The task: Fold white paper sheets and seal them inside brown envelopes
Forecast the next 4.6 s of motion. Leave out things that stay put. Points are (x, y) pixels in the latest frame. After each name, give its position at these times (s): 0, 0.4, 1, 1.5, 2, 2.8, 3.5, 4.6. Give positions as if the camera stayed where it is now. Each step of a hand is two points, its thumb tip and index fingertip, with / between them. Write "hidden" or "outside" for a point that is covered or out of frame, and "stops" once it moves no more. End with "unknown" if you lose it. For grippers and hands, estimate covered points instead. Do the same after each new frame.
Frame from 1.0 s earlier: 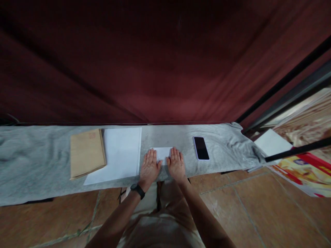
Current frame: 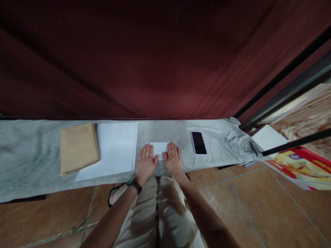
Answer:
folded white paper: (159, 151) (160, 151) (159, 151) (161, 152) (158, 140) (158, 147) stops
left hand: (157, 157)/(152, 146) (157, 157)/(152, 147) (157, 157)/(152, 147) (157, 156)/(153, 144) (148, 147)/(152, 147) (154, 154)/(156, 147) (154, 146)/(153, 142) (157, 155)/(152, 145)
right hand: (164, 154)/(169, 145) (165, 154)/(169, 145) (167, 147)/(165, 140) (169, 145)/(165, 145) (167, 145)/(162, 147) (159, 153)/(159, 144) (163, 150)/(164, 141) (162, 152)/(165, 143)

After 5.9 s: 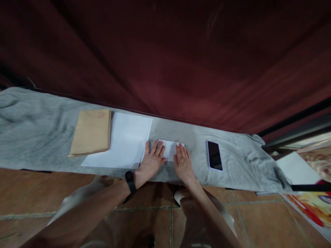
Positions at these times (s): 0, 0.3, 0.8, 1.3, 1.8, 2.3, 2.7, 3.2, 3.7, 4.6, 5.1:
folded white paper: (170, 151) (169, 146) (166, 147) (167, 152) (168, 153) (169, 149) (170, 151) (171, 150) (173, 144) (171, 152) (170, 153)
left hand: (164, 158)/(165, 148) (166, 161)/(170, 151) (171, 166)/(168, 152) (173, 174)/(166, 154) (172, 173)/(167, 155) (170, 156)/(168, 144) (164, 154)/(161, 142) (159, 159)/(166, 151) (162, 138)/(160, 139) (168, 156)/(164, 143) (98, 129)/(78, 123)
right hand: (175, 156)/(176, 146) (172, 157)/(171, 148) (169, 155)/(170, 146) (178, 156)/(181, 146) (181, 152)/(184, 142) (173, 156)/(173, 146) (175, 156)/(178, 146) (173, 164)/(172, 151) (188, 143)/(185, 145) (183, 150)/(182, 151) (184, 150)/(182, 151)

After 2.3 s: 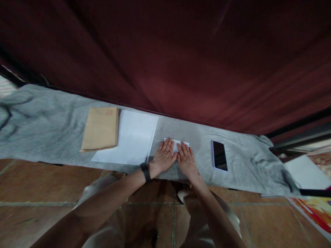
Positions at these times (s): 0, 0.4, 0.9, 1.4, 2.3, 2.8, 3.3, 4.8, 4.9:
brown envelope: (100, 128) (100, 128) (100, 128) (100, 128) (100, 128) (102, 129) (102, 128) (150, 133) (151, 135)
left hand: (175, 154)/(174, 143) (170, 153)/(167, 141) (165, 157)/(171, 149) (168, 136)/(167, 138) (174, 154)/(169, 141) (107, 126)/(89, 120) (93, 138)/(81, 140) (161, 145)/(155, 146) (162, 147)/(157, 148)
right hand: (178, 155)/(178, 145) (181, 155)/(183, 145) (178, 162)/(178, 150) (194, 143)/(191, 144) (189, 149)/(187, 150) stops

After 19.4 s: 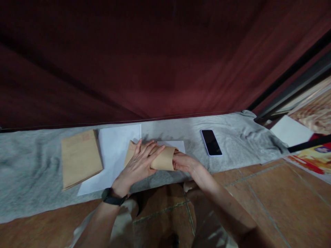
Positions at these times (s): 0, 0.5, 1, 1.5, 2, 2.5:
folded white paper: (172, 145) (172, 145) (170, 151) (170, 150) (177, 140) (174, 147)
brown envelope: (151, 156) (143, 154) (136, 154) stops
left hand: (155, 166)/(164, 147) (151, 162)/(154, 140) (144, 161)/(146, 138) stops

